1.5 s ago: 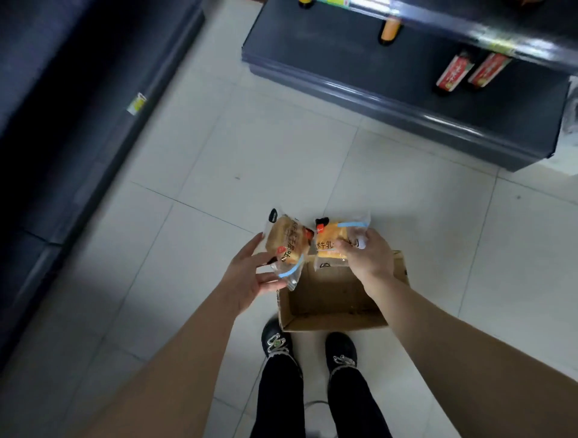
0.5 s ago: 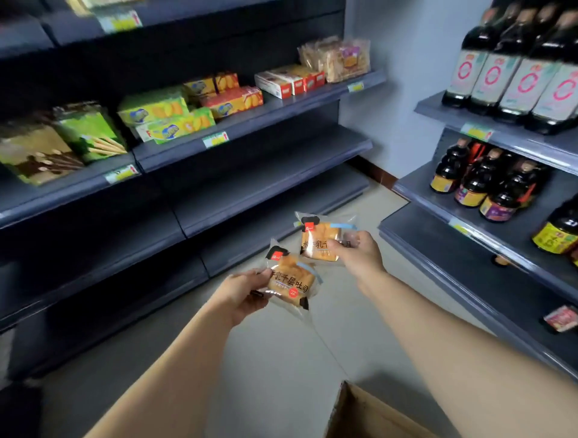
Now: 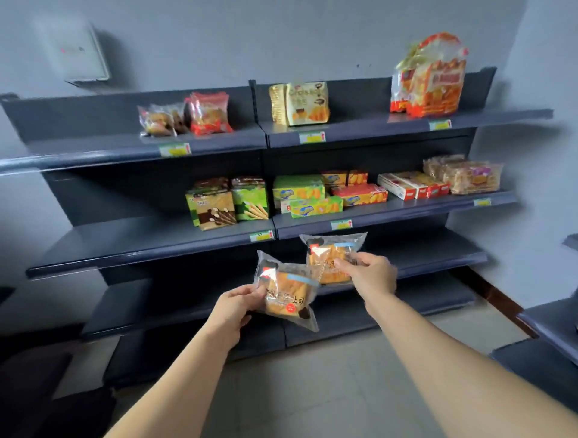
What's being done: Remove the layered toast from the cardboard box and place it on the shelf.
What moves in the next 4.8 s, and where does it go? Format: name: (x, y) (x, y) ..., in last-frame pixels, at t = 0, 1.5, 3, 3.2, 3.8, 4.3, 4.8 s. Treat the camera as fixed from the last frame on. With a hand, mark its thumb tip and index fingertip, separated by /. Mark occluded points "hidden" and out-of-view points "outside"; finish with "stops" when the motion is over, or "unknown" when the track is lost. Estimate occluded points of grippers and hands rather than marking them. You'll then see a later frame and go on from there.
clear packet of layered toast: (287, 293) (138, 127) (156, 131) (154, 130) stops
clear packet of layered toast: (331, 259) (168, 116) (168, 117) (165, 116) (152, 111) (150, 109) (145, 105)
left hand: (266, 290)/(269, 291) (122, 130)/(121, 132) (129, 131)/(133, 122) (130, 120)/(135, 121) (120, 95)/(146, 113) (125, 89)/(154, 105) (107, 93)/(131, 117)
right hand: (336, 256)/(347, 252) (164, 114)/(177, 115) (167, 102)/(176, 124) (151, 110)/(172, 118) (152, 125)/(160, 118) (157, 122)/(156, 119) (175, 109)/(166, 113)

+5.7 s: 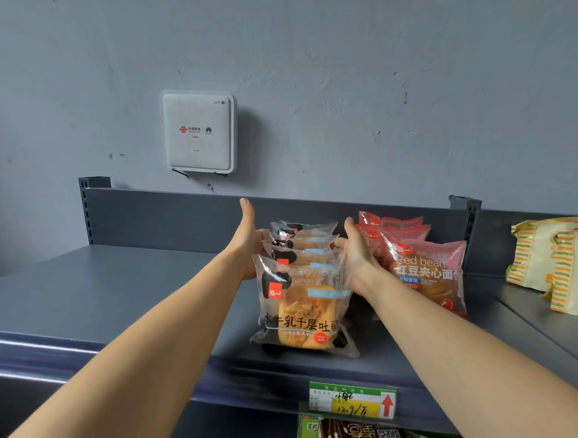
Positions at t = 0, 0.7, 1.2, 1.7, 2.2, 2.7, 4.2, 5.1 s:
clear packet of layered toast: (304, 307) (304, 307) (304, 307) (304, 307) (295, 297) (293, 294) (250, 289) (250, 289)
left hand: (248, 200)/(271, 218) (259, 206)/(279, 235) (260, 206)/(294, 255) (279, 321)/(304, 282) (278, 313)/(294, 275) (273, 305)/(287, 272) (384, 288)/(382, 280) (376, 295)/(399, 278)
right hand: (344, 219)/(319, 242) (340, 221)/(311, 243) (347, 224)/(318, 256) (346, 305)/(306, 266) (307, 307)/(297, 260) (303, 310)/(299, 258) (454, 294)/(444, 271) (446, 296)/(441, 273)

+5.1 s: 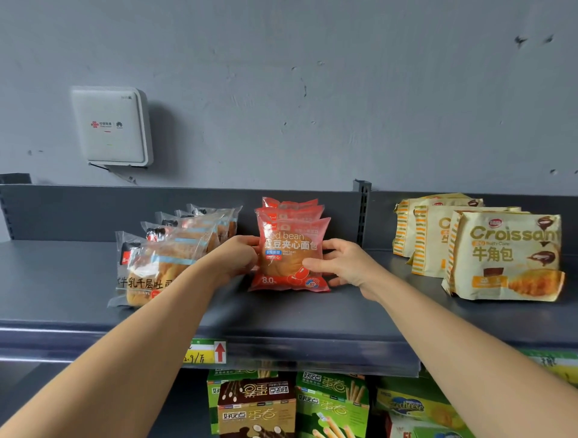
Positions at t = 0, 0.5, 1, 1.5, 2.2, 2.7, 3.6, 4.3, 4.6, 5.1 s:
cream croissant bag: (506, 256) (506, 256) (506, 256) (506, 256) (506, 256) (458, 251) (453, 253) (444, 256) stops
left hand: (250, 268)/(276, 253) (275, 282)/(286, 241) (277, 279)/(289, 240) (283, 206)/(262, 184) (406, 242)/(406, 220) (482, 298)/(457, 262) (472, 277)/(459, 242) (410, 194)/(440, 221) (410, 193)/(438, 218) (411, 196)/(434, 222)
right hand: (302, 264)/(313, 247) (297, 270)/(311, 241) (291, 275)/(299, 241) (312, 231)/(330, 216) (497, 243)/(489, 237) (546, 281)/(549, 250) (510, 267)/(495, 244) (536, 200)/(475, 222) (527, 202)/(468, 223) (533, 202)/(474, 224)

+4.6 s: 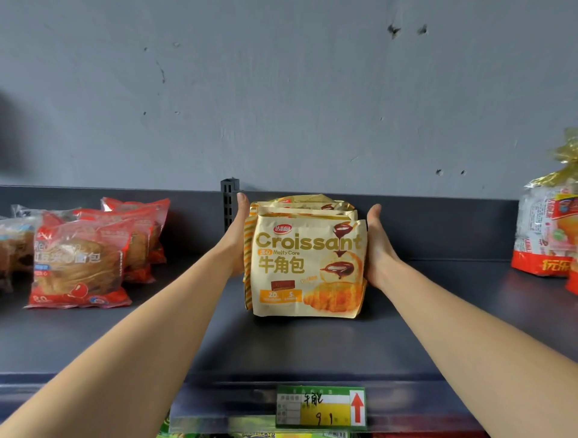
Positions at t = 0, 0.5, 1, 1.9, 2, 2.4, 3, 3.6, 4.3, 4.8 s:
cream croissant bag: (307, 266) (304, 265) (293, 256) stops
left hand: (245, 194)/(288, 222) (244, 198)/(282, 227) (233, 200)/(244, 225) (322, 317)/(295, 301) (354, 320)/(324, 297) (461, 304)/(435, 274) outside outside outside outside
right hand: (375, 204)/(323, 227) (378, 204)/(327, 229) (381, 224)/(372, 241) (453, 334)/(443, 312) (477, 341)/(464, 319) outside/(577, 317) outside outside outside outside

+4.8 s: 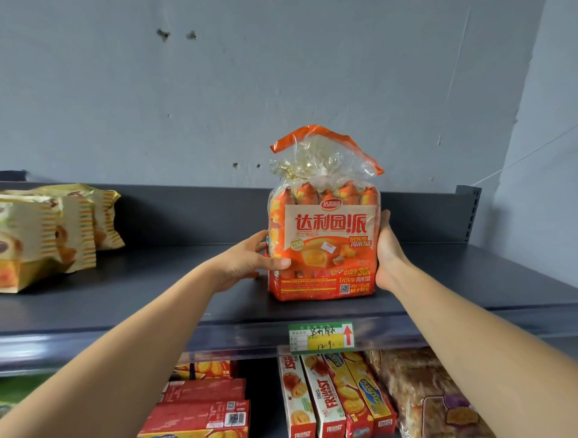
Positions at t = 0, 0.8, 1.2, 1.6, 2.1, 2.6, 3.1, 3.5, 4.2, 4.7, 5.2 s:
orange Daliyuan pie bag: (325, 231) (323, 235) (323, 234) (324, 233) (324, 233) (320, 230) (312, 229) stops
left hand: (294, 265)/(287, 235) (259, 190)/(289, 217) unknown
right hand: (384, 210)/(343, 226) (368, 205)/(341, 219) unknown

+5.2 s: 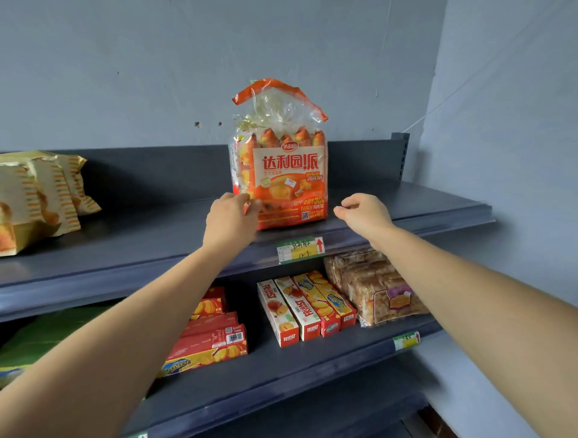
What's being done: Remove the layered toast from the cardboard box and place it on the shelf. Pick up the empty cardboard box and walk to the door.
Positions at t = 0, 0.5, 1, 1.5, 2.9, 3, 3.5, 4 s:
left hand: (257, 198)/(252, 208) (304, 272)/(298, 251) (349, 350)/(340, 327) (375, 401)/(371, 375) unknown
right hand: (336, 206)/(341, 201) (371, 283)/(372, 260) (430, 370)/(425, 343) outside/(476, 421) unknown

